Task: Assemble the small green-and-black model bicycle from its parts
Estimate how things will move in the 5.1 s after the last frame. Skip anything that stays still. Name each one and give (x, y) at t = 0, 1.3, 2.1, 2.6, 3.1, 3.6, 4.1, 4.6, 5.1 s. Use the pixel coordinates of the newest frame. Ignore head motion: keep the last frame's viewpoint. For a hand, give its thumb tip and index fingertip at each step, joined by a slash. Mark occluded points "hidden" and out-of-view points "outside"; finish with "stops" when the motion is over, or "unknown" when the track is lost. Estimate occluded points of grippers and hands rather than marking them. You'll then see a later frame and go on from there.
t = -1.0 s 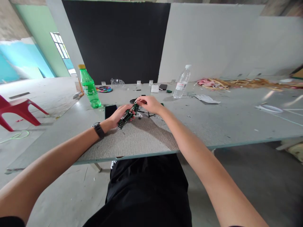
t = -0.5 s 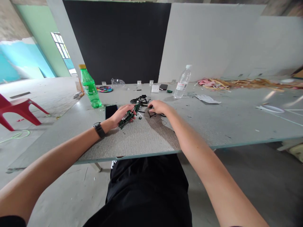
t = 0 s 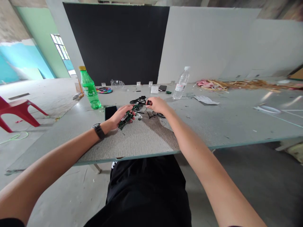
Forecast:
green-and-black model bicycle frame: (127, 118) (127, 118) (126, 118) (127, 118) (128, 116) (133, 113) (135, 118) stops
left hand: (133, 106)/(135, 106) (133, 107)/(133, 111) (133, 106)/(136, 108) (134, 106)/(136, 109) (134, 109)/(133, 105) (137, 113)/(134, 104) (138, 115)/(137, 106) (139, 115)/(139, 109) (139, 124)/(139, 110)
right hand: (147, 107)/(147, 106) (137, 107)/(139, 109) (142, 109)/(142, 108) (146, 108)/(143, 109) (145, 102)/(146, 104) (137, 108)/(137, 107) (146, 104)/(145, 101) (143, 103)/(142, 100) (152, 107)/(151, 104)

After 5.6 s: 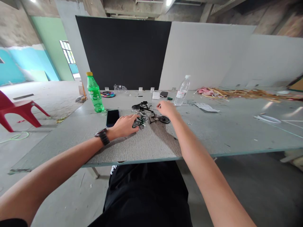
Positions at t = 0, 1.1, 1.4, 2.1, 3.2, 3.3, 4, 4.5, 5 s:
green-and-black model bicycle frame: (139, 122) (126, 120) (125, 120) (126, 121) (124, 121) (125, 121) (126, 118) (126, 121) (126, 123)
left hand: (138, 127)/(141, 118) (131, 111)/(132, 114) (131, 111)/(133, 115) (133, 113)/(135, 117) (130, 112)/(133, 113) (130, 111)/(133, 112) (130, 109)/(131, 106) (130, 111)/(132, 112) (134, 113)/(134, 113)
right hand: (158, 108)/(157, 109) (159, 116)/(159, 115) (153, 111)/(152, 112) (137, 109)/(134, 109) (138, 116)/(134, 108) (139, 114)/(135, 107) (134, 112)/(136, 102) (134, 114)/(135, 110) (133, 109)/(133, 112)

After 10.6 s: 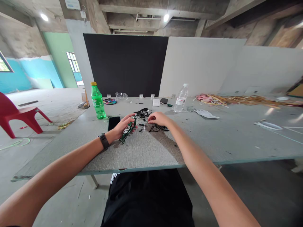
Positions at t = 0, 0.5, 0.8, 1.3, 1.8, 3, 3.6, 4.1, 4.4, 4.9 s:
right hand: (149, 123)/(148, 122) (147, 122)/(147, 122) (150, 119)/(147, 120) (149, 120)/(143, 119) (150, 118)/(146, 118) (150, 120)/(151, 121) (152, 119)/(151, 120) (151, 113)/(147, 111) (135, 118)/(133, 112) (137, 116)/(135, 116)

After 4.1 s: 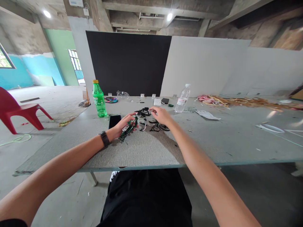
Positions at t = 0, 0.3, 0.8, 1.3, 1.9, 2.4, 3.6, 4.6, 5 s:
right hand: (152, 112)/(148, 110) (136, 116)/(134, 111) (139, 115)/(136, 114) (152, 120)/(153, 121) (153, 119)/(152, 120) (137, 125)/(132, 114) (141, 122)/(142, 122) (153, 118)/(153, 118) (153, 115)/(153, 118)

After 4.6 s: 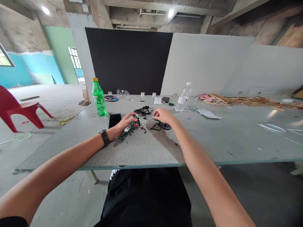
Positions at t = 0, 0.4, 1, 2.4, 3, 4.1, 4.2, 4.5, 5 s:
right hand: (154, 117)/(154, 117) (154, 114)/(153, 117) (154, 116)/(152, 118) (157, 118)/(155, 119) (154, 117)/(151, 117) (162, 119)/(158, 120) (161, 118)/(156, 120) (164, 115)/(161, 114) (161, 118)/(158, 118)

